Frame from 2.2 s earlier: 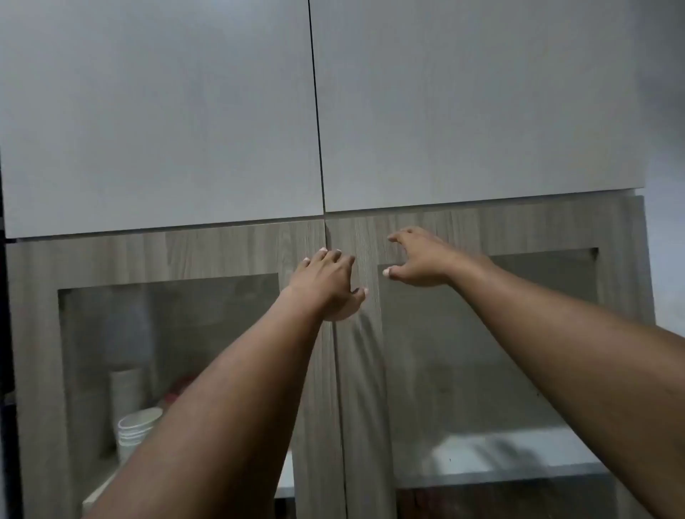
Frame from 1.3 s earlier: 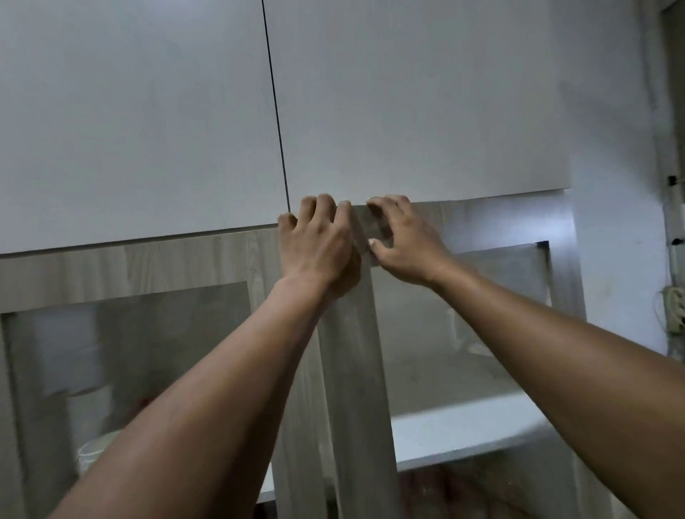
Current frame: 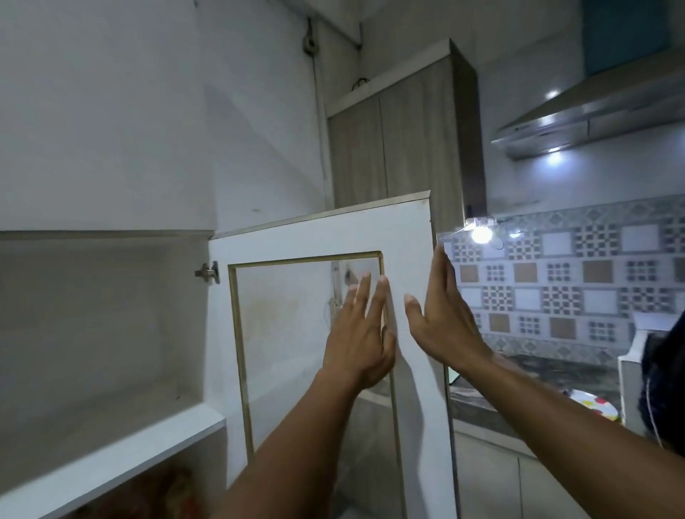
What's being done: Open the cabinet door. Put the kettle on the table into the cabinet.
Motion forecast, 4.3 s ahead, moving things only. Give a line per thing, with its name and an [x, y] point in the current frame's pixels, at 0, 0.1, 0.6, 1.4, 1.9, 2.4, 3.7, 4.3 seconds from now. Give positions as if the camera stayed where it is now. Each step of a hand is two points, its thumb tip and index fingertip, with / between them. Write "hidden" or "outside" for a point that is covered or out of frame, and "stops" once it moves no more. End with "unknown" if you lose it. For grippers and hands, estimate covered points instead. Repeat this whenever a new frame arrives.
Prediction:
wood-framed glass cabinet door: [319, 407] [322, 398] [331, 377] [330, 389] stops
left hand: [395, 322]/[384, 275] [401, 320]/[394, 279] [404, 320]/[401, 282] [11, 465]/[7, 404] unknown
right hand: [404, 294]/[439, 245] [413, 302]/[442, 251] [424, 309]/[443, 267] [109, 443]/[103, 377] unknown

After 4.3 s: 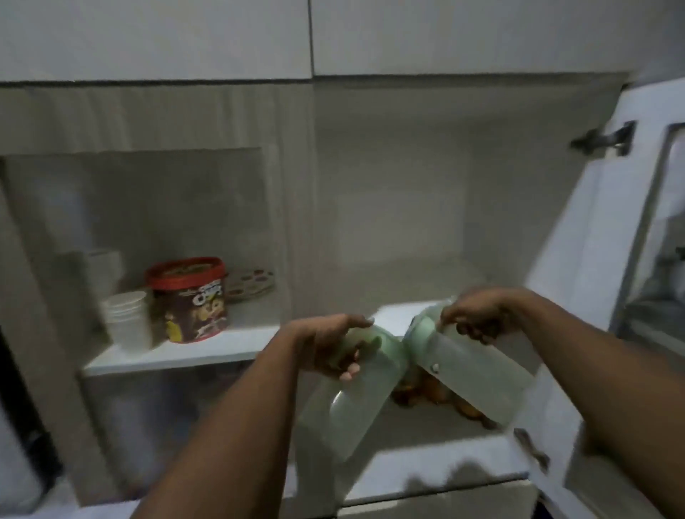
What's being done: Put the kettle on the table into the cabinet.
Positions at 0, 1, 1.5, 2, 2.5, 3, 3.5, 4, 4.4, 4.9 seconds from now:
clear jug with green lid: [471, 364] [473, 246] [464, 237] stops
clear jug with green lid: [355, 391] [436, 249] [427, 244] [431, 240] stops
clear jug with green lid: outside outside outside outside outside outside outside outside [283, 410] [505, 268]
clear jug with green lid: outside outside outside outside outside outside outside outside [151, 485] [424, 293]
left hand: [372, 323]/[366, 352] [449, 236]/[449, 246] [443, 230]/[425, 239] [415, 235]/[401, 243] [161, 307]/[156, 323] outside outside outside [158, 398]/[152, 427] [404, 249]/[406, 267]
right hand: [441, 327]/[455, 330] [466, 242]/[471, 250] [458, 242]/[476, 245] [427, 239]/[426, 228] [197, 284]/[197, 287] outside outside outside [263, 373]/[274, 368] [489, 237]/[499, 238]

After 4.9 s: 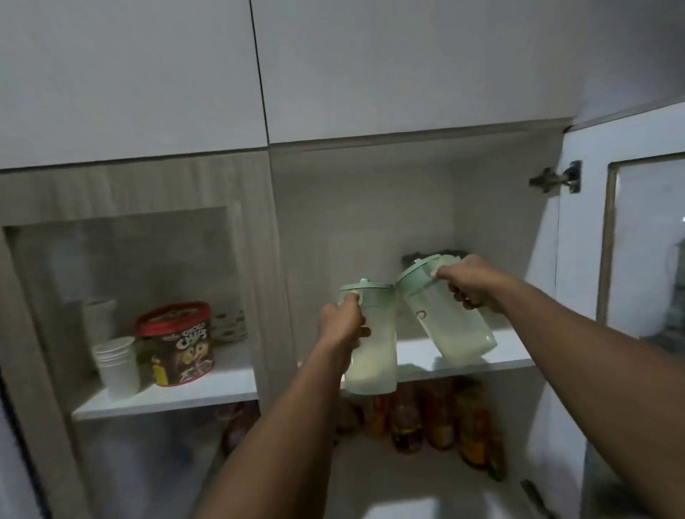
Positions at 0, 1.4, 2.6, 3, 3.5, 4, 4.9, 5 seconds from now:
clear jug with green lid: [446, 310] [393, 277] hidden hidden hidden hidden hidden hidden
clear jug with green lid: [369, 337] [365, 279] hidden hidden hidden hidden hidden hidden
lime-green plastic pitcher: hidden hidden hidden hidden hidden outside [445, 317] [438, 301]
clear jug with green lid: hidden hidden hidden hidden hidden hidden [362, 350] [367, 318]
left hand: [352, 294]/[360, 310] [368, 267]/[352, 277] outside unknown
right hand: [434, 279]/[444, 280] [388, 276]/[407, 275] outside outside unknown

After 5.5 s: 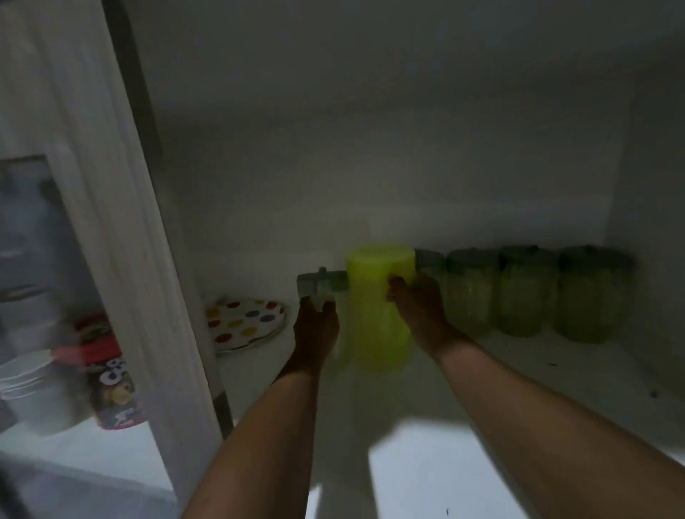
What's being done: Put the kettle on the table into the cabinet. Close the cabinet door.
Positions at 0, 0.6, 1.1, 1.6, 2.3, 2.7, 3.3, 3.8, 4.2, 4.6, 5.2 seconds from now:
wood-framed glass cabinet door: hidden hidden hidden hidden hidden hidden hidden hidden hidden outside [555, 461]
lime-green plastic pitcher: [381, 306] [371, 278] [371, 276] [376, 302] stops
clear jug with green lid: [324, 316] [326, 286] [323, 284] [317, 300] [317, 300] [317, 300] [317, 300] [317, 300] [317, 300] hidden hidden
left hand: [331, 299]/[317, 298] [329, 283]/[316, 281] [346, 295]/[314, 289] [391, 332]/[365, 310] unknown
right hand: [390, 273]/[392, 285] [367, 260]/[386, 254] [372, 279]/[392, 265] [431, 315]/[465, 287] unknown

